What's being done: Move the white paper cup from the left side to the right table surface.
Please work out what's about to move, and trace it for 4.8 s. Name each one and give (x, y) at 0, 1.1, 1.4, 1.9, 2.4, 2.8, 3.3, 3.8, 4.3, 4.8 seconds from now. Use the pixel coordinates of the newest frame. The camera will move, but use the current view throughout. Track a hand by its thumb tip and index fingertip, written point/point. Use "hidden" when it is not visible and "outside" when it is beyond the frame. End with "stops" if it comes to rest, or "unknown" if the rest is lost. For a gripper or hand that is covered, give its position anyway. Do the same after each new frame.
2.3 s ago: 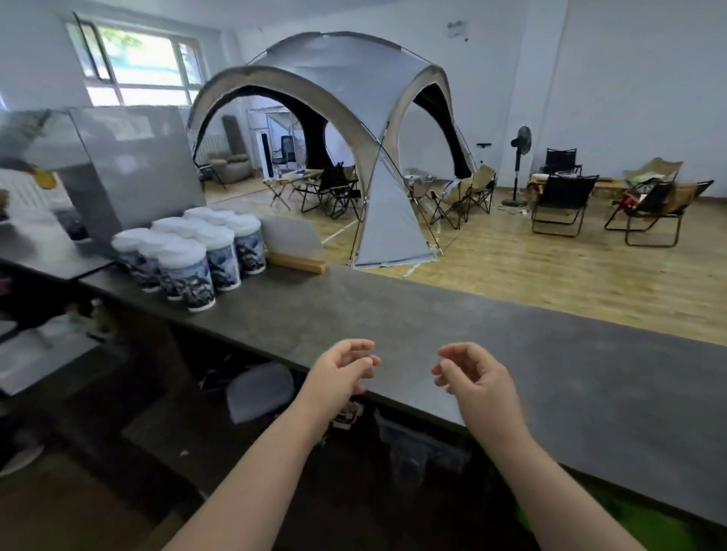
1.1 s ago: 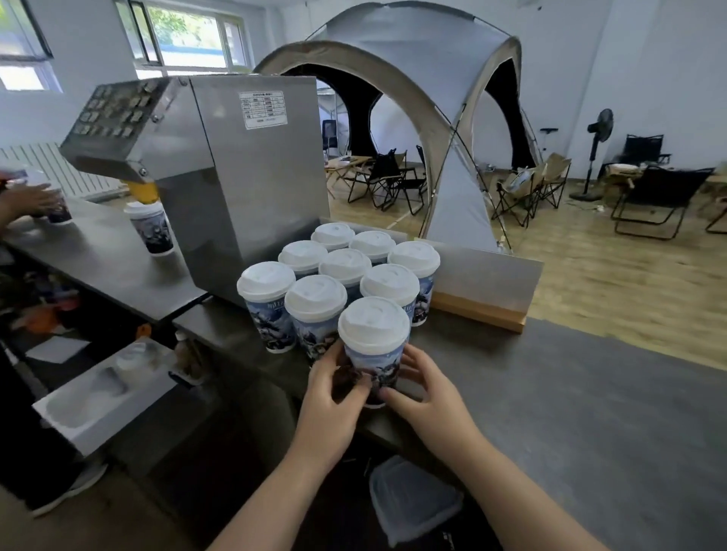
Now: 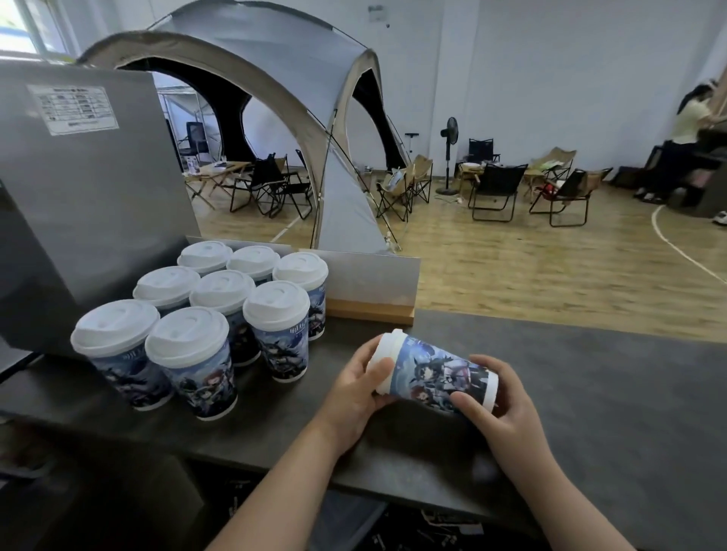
blue printed paper cup with white lid: (434, 376) (421, 380) (424, 379) (419, 382) (415, 386) (411, 383) (426, 368) (488, 389) outside outside
left hand: (403, 361)/(395, 340) (390, 361)/(389, 339) (385, 363)/(385, 343) (385, 358)/(382, 340) (383, 359)/(380, 341) (380, 356)/(376, 339) (402, 388)/(385, 340) (458, 409)/(444, 362) outside/(673, 401) (725, 405)/(708, 431)
right hand: (448, 400)/(467, 364) (449, 402)/(459, 366) (445, 397)/(466, 356) (445, 408)/(457, 369) (440, 415)/(455, 368) (438, 427)/(454, 374) (445, 410)/(460, 366) (461, 438)/(484, 378) outside/(726, 451) outside

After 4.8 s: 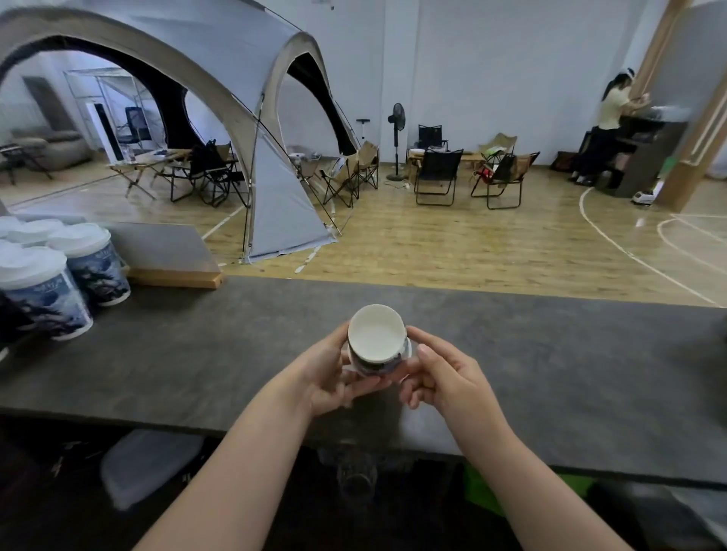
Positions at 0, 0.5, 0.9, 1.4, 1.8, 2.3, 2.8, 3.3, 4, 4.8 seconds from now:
blue printed paper cup with white lid: (378, 347) (492, 340) (684, 352) outside outside outside outside hidden hidden hidden
left hand: (367, 324)/(381, 350) (480, 335)/(450, 296) (654, 374)/(604, 323) (694, 343)/(668, 307) (675, 335)/(670, 296) (680, 341)/(684, 303) (567, 342)/(580, 331) (295, 359)/(309, 346) outside outside
right hand: (421, 349)/(402, 331) (485, 377)/(486, 342) (642, 395)/(647, 351) (705, 353)/(722, 316) (696, 335)/(716, 305) (703, 337)/(713, 311) (624, 349)/(628, 337) (383, 339)/(382, 327) (119, 341)/(106, 332) outside

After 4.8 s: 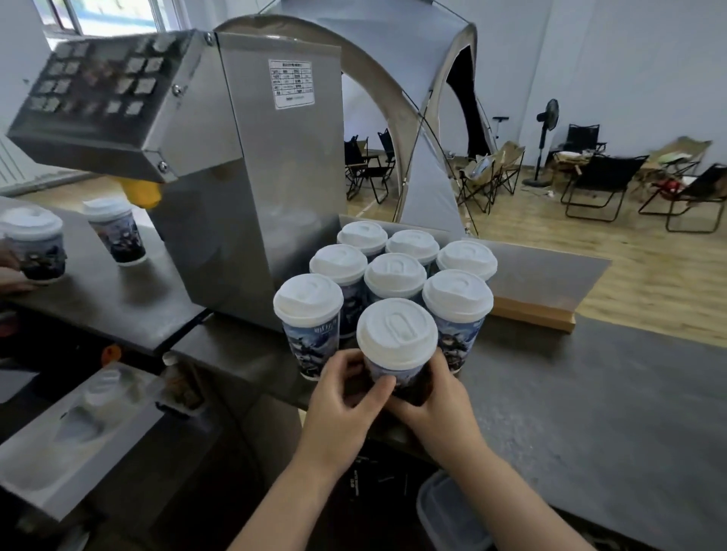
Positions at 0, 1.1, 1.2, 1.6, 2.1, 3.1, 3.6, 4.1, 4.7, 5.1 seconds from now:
blue printed paper cup with white lid: (396, 350) (620, 391) (625, 392) (623, 399) (622, 395) (614, 395) (612, 389) (609, 387) (608, 397) (608, 381)
left hand: (391, 381)/(375, 358) (583, 377)/(555, 349) (602, 385)/(559, 348) (599, 383)/(554, 349) (591, 377)/(559, 350) (592, 374)/(548, 348) (566, 375)/(545, 346) (585, 376)/(538, 347) (574, 376)/(541, 346) (591, 413)/(561, 353)
right hand: (377, 395)/(403, 345) (656, 437)/(671, 380) (662, 423)/(670, 386) (665, 423)/(667, 389) (662, 439)/(667, 388) (660, 426)/(662, 387) (661, 433)/(663, 382) (651, 430)/(659, 385) (643, 442)/(656, 388) (631, 435)/(647, 387)

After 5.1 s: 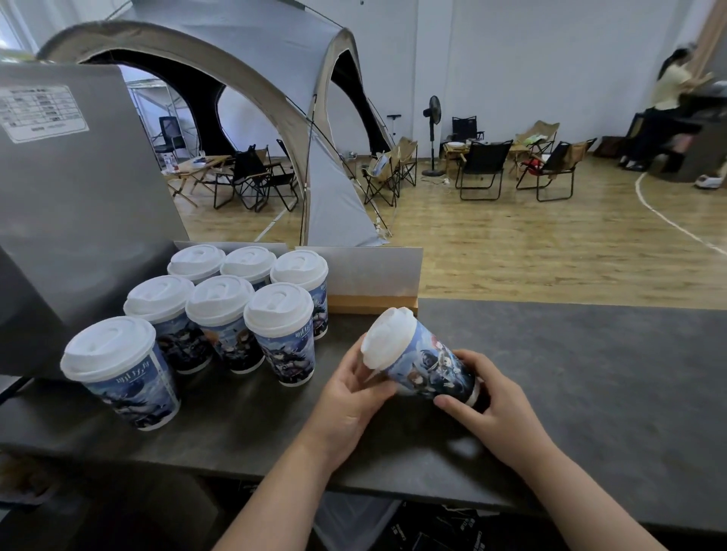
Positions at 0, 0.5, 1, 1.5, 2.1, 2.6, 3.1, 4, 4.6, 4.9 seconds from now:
blue printed paper cup with white lid: (418, 359) (499, 383) outside outside outside outside outside outside hidden hidden
left hand: (401, 393)/(386, 341) (488, 409)/(463, 361) (661, 404)/(648, 442) outside/(709, 358) outside outside outside outside (504, 407)/(516, 392) (330, 386)/(305, 380)
right hand: (436, 403)/(445, 357) (485, 431)/(495, 385) outside/(702, 409) outside outside outside outside outside (581, 390)/(573, 375) (417, 372)/(409, 355)

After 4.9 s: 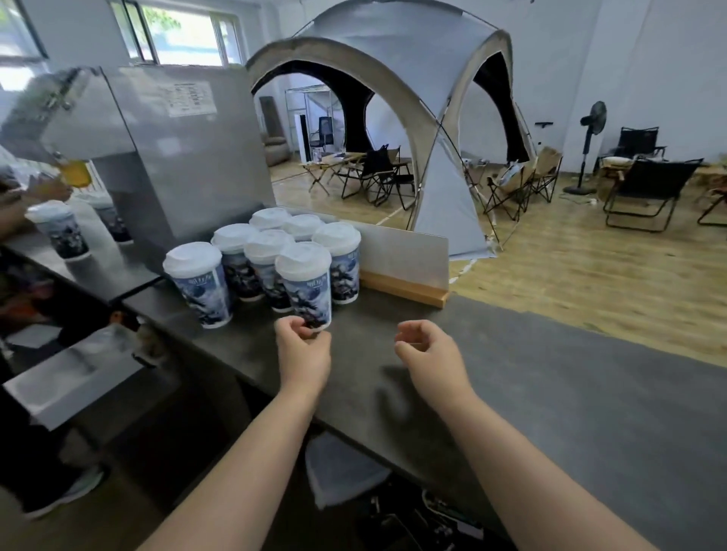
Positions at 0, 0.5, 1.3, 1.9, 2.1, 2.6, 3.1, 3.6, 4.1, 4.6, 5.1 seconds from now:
blue printed paper cup with white lid: (308, 287) (327, 290) (639, 387) (678, 424) (680, 415) (683, 423) (665, 418) (673, 421) (672, 429) (674, 423) (662, 422)
left hand: (324, 335)/(305, 323) (305, 322)/(309, 288) (641, 404)/(599, 361) (620, 387)/(583, 360) (614, 403)/(589, 364) (623, 405)/(595, 363) (619, 390)/(594, 365) (608, 390)/(596, 369) (615, 406)/(601, 370) (620, 406)/(583, 363) (607, 393)/(588, 357)
right hand: (399, 346)/(397, 329) (331, 334)/(339, 294) (641, 442)/(660, 378) (722, 471)/(724, 404) outside outside (720, 449)/outside outside outside outside (709, 457)/outside

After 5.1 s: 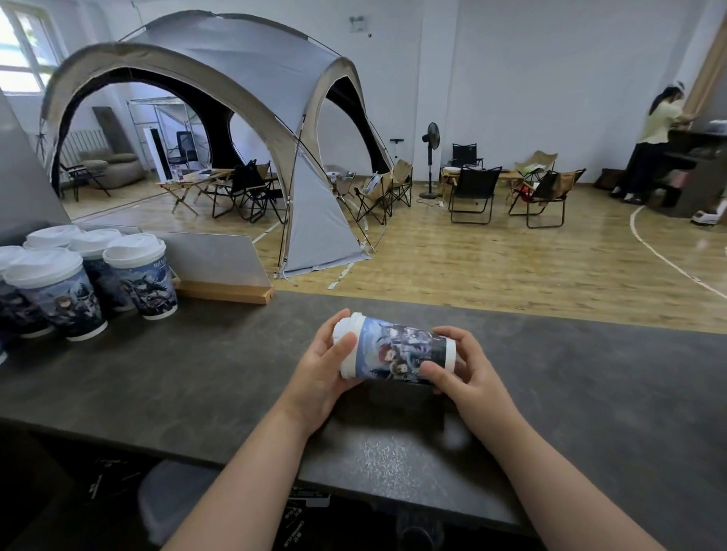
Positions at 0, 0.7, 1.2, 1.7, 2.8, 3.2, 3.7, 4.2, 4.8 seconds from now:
blue printed paper cup with white lid: (395, 350) (392, 349) (390, 343) (396, 354) (663, 374) outside outside outside outside
left hand: (357, 338)/(356, 315) (348, 331)/(357, 325) (357, 341)/(367, 352) (364, 336)/(365, 328) (690, 389)/(671, 344) outside outside outside (500, 379)/(506, 369)
right hand: (419, 366)/(431, 335) (405, 403)/(415, 338) (414, 383)/(421, 330) (441, 361)/(421, 335) outside outside outside outside (594, 390)/(605, 369)

